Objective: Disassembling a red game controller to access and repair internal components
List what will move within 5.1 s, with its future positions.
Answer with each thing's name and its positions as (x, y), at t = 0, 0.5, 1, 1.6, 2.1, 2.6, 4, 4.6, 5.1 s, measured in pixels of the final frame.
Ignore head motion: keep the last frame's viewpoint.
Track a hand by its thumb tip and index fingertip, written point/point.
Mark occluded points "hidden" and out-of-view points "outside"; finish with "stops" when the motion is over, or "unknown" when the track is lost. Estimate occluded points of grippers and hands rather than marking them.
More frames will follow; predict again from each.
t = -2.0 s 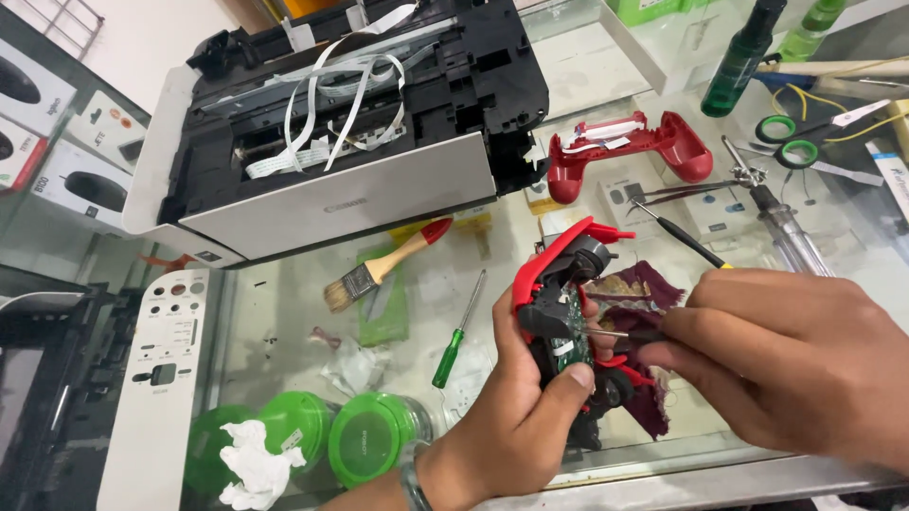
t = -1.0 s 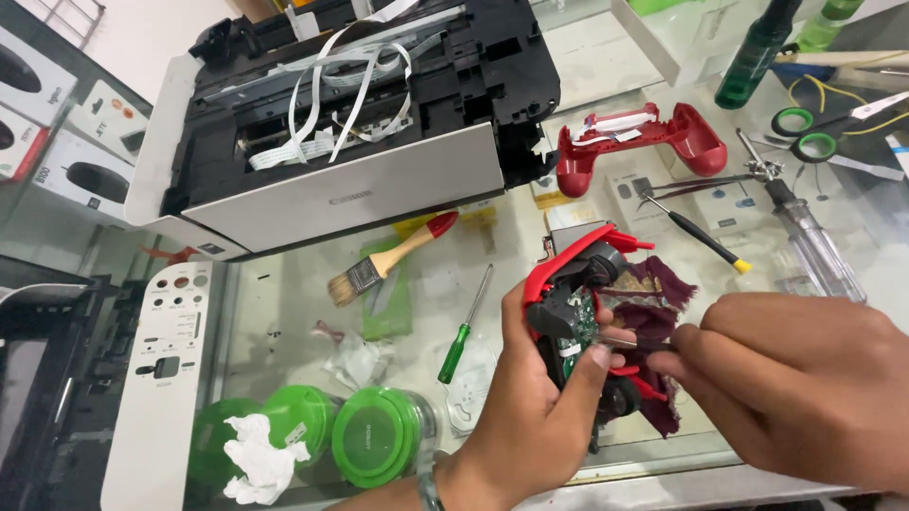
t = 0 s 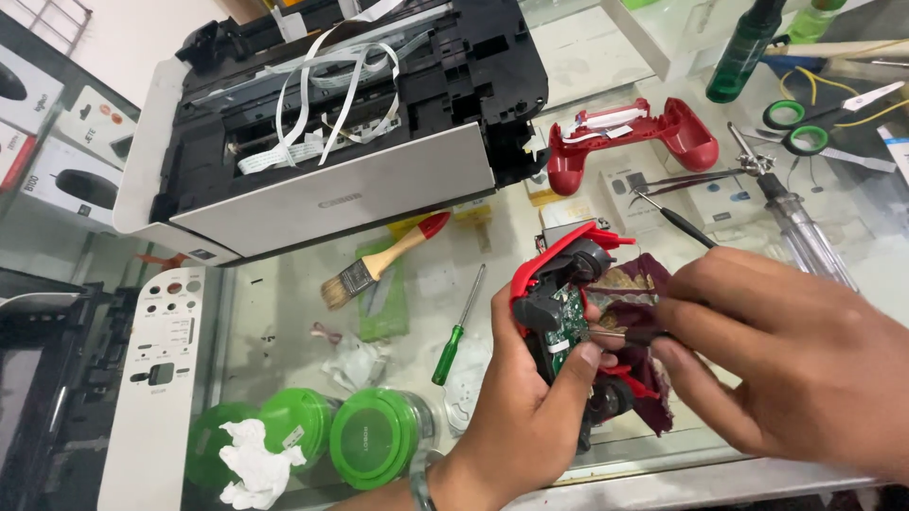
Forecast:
opened red game controller with green circuit board: (565, 324) (564, 326) (567, 325) (563, 323) (558, 316) (549, 308) (577, 334) stops
black precision screwdriver with pink cap: (653, 336) (651, 339) (644, 342) (642, 335) (639, 324) (635, 325) (640, 315) (639, 328) (651, 294)
left hand: (590, 343)/(561, 285) (586, 344)/(561, 288) (581, 336)/(563, 288) (574, 331)/(557, 271) (565, 327)/(549, 267) (556, 318)/(545, 268) (583, 342)/(571, 280) (543, 303)/(575, 278) (542, 299)/(577, 275)
right hand: (660, 347)/(656, 321) (659, 351)/(664, 344) (688, 376)/(648, 354) (656, 347)/(691, 352) (650, 327)/(622, 295) (624, 360)/(605, 305) (596, 327)/(590, 304) (612, 336)/(597, 328) (604, 307)/(599, 304)

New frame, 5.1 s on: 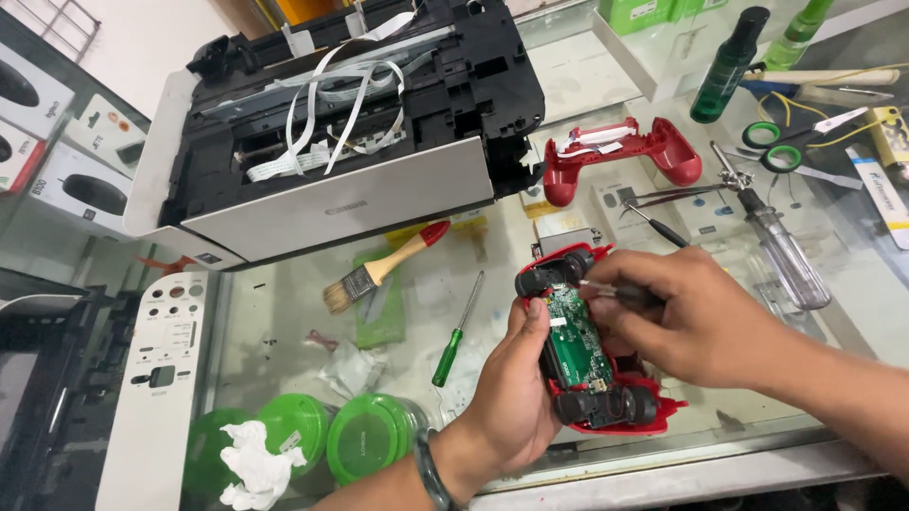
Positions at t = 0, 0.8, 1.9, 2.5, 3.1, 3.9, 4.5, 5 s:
opened red game controller with green circuit board: (575, 338) (576, 337) (583, 343) (579, 345) (579, 335) (522, 338) stops
black precision screwdriver with pink cap: (639, 297) (622, 305) (621, 308) (618, 308) (629, 300) (645, 274) (637, 299) (644, 273)
left hand: (538, 301)/(570, 279) (551, 310)/(564, 285) (557, 318)/(569, 281) (553, 317)/(563, 277) (552, 311)/(552, 273) (578, 316)/(572, 277) (538, 327)/(540, 326) (282, 311)/(288, 305)
right hand: (596, 309)/(591, 306) (578, 321)/(575, 318) (579, 323)/(590, 325) (582, 326)/(588, 326) (588, 313)/(598, 313) (600, 291)/(600, 308) (592, 316)/(584, 328) (599, 289)/(594, 299)

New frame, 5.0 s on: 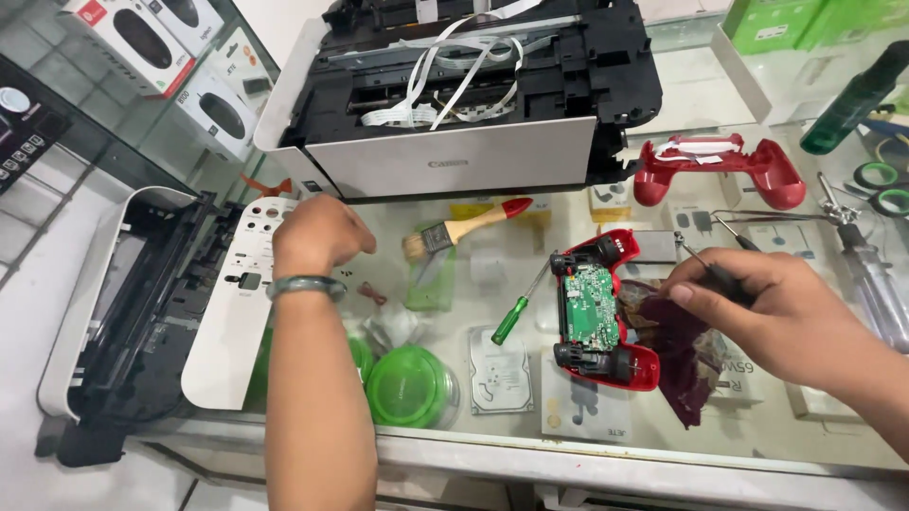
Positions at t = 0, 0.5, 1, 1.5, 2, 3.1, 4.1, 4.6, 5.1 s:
opened red game controller with green circuit board: (594, 308) (594, 308) (604, 306) (655, 261) (688, 256) (655, 238) (697, 257) (679, 275) (684, 276)
black precision screwdriver with pink cap: (729, 284) (740, 266) (691, 296) (721, 269) (773, 279) (727, 259) (764, 310) (774, 320) (779, 313)
left hand: (363, 251)/(369, 248) (355, 217)/(359, 222) (569, 294)/(549, 318) (617, 272)/(611, 240) (630, 284)/(643, 245) (609, 269)/(617, 231) (643, 290)/(663, 240) (619, 298)/(650, 254) (616, 306)/(629, 263)
right hand: (677, 291)/(668, 301) (697, 264)/(685, 282) (662, 298)/(646, 326) (687, 270)/(658, 238) (730, 278)/(703, 222) (714, 271)/(700, 243) (696, 302)/(723, 279) (718, 318)/(711, 290) (724, 311)/(721, 296)

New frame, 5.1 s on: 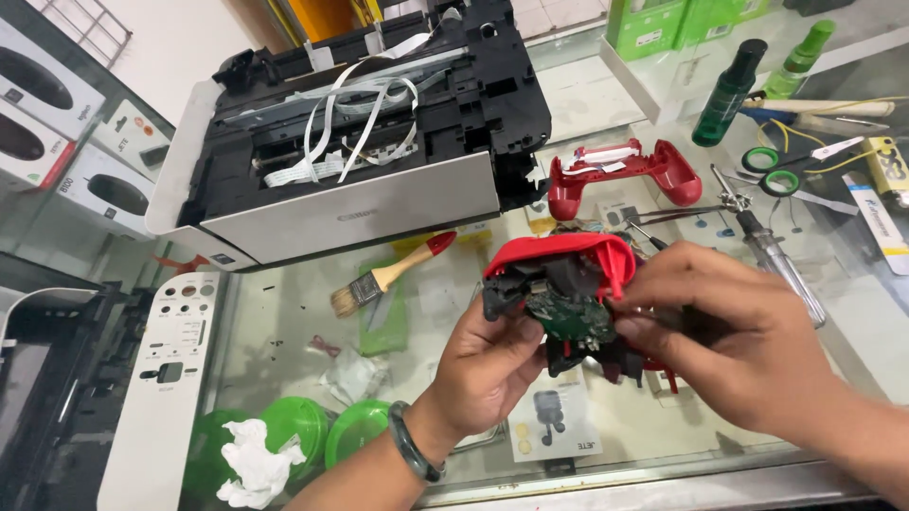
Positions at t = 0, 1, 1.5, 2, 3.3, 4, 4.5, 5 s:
opened red game controller with green circuit board: (568, 307) (581, 298) (588, 295) (589, 295) (582, 304) (567, 293) (544, 272) (539, 264)
black precision screwdriver with pink cap: (673, 318) (662, 287) (650, 308) (647, 307) (663, 304) (654, 288) (634, 292) (635, 278)
left hand: (535, 330)/(541, 286) (547, 314)/(554, 283) (560, 324)/(556, 299) (570, 331)/(565, 308) (555, 318)/(555, 273) (535, 304)/(540, 249) (510, 286)/(509, 232) (509, 285)/(494, 223)
right hand: (626, 324)/(621, 309) (608, 312)/(620, 298) (586, 350)/(605, 290) (602, 336)/(606, 282) (617, 313)/(625, 291) (604, 312)/(604, 286) (602, 296)/(577, 300) (632, 265)/(580, 278)

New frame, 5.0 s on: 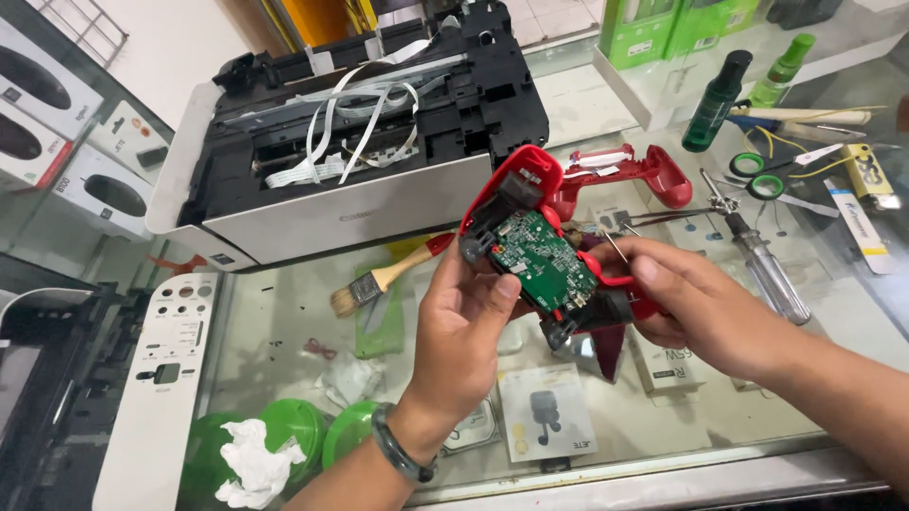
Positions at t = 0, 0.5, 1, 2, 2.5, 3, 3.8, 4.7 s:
opened red game controller with green circuit board: (543, 258) (547, 259) (554, 276) (560, 281) (569, 293) (577, 308) (564, 312) (533, 270)
black precision screwdriver with pink cap: (635, 273) hidden hidden hidden hidden hidden hidden (674, 292)
left hand: (515, 278)/(499, 219) (515, 283)/(487, 236) (545, 313)/(503, 233) (550, 322)/(499, 235) (551, 331)/(508, 242) (562, 337)/(510, 243) (585, 371)/(532, 269) (559, 313)/(512, 236)
right hand: (632, 260)/(580, 274) (639, 283)/(598, 276) (654, 277)/(609, 268) (628, 292)/(603, 265) (638, 313)/(616, 254) (642, 341)/(622, 271) (696, 245)/(613, 217) (666, 307)/(672, 272)

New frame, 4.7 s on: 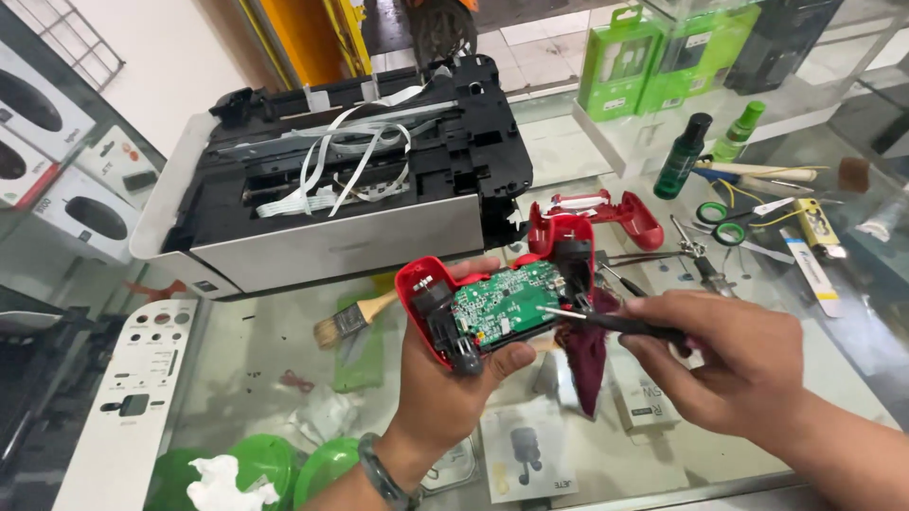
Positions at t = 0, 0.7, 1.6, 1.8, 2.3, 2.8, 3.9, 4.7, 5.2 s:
opened red game controller with green circuit board: (510, 304) (520, 325) (537, 339) (537, 344) (544, 348) (545, 348) (552, 355) (542, 356) (533, 354)
black precision screwdriver with pink cap: (639, 328) (676, 410) (650, 409) (656, 391) (653, 413) (654, 413) (659, 433) (644, 450) (633, 452)
left hand: (533, 345)/(490, 271) (539, 377)/(478, 297) (555, 405)/(496, 307) (549, 404)/(497, 318) (557, 415)/(498, 329) (557, 406)/(501, 326) (567, 424)/(508, 336) (553, 413)/(496, 335) (544, 414)/(482, 334)
right hand: (632, 341)/(637, 309) (700, 445)/(688, 413) (670, 437)/(643, 403) (687, 410)/(652, 382) (689, 435)/(651, 407) (685, 431)/(646, 401) (697, 458)/(666, 430) (656, 489)/(643, 439) (643, 501)/(625, 441)

